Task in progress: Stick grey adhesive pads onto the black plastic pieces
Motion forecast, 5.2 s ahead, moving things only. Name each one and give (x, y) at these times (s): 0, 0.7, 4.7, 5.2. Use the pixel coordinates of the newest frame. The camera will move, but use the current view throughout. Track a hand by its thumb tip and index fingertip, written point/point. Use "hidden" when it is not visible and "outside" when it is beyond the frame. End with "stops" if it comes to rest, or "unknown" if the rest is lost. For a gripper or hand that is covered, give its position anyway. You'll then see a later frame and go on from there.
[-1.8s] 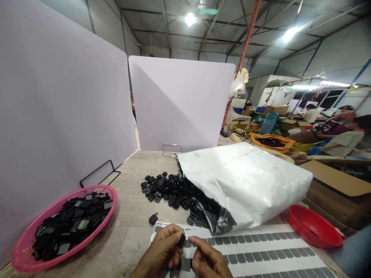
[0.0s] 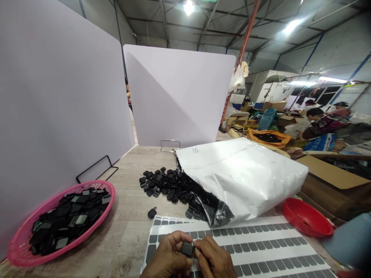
black plastic piece: (152, 213) (152, 213) hidden (185, 249)
left hand: (191, 265)/(190, 243) (191, 247)/(190, 247) unknown

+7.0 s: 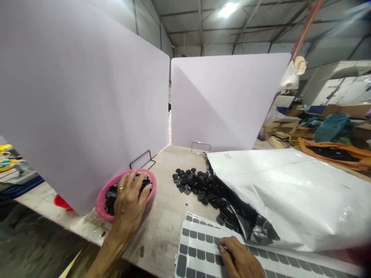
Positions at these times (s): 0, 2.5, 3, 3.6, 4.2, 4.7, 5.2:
black plastic piece: hidden hidden (220, 259) (221, 260) (223, 265) stops
left hand: (150, 186)/(151, 177) (229, 244)/(223, 236) (225, 270)/(221, 252) outside/(225, 256) outside/(227, 260) outside/(228, 263) outside/(228, 262)

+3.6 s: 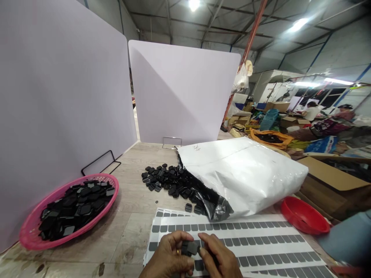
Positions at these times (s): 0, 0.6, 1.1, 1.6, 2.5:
right hand: (204, 249)/(198, 237) (203, 252)/(194, 250) (202, 253)/(195, 256) (202, 252)/(195, 254) (206, 249)/(199, 251)

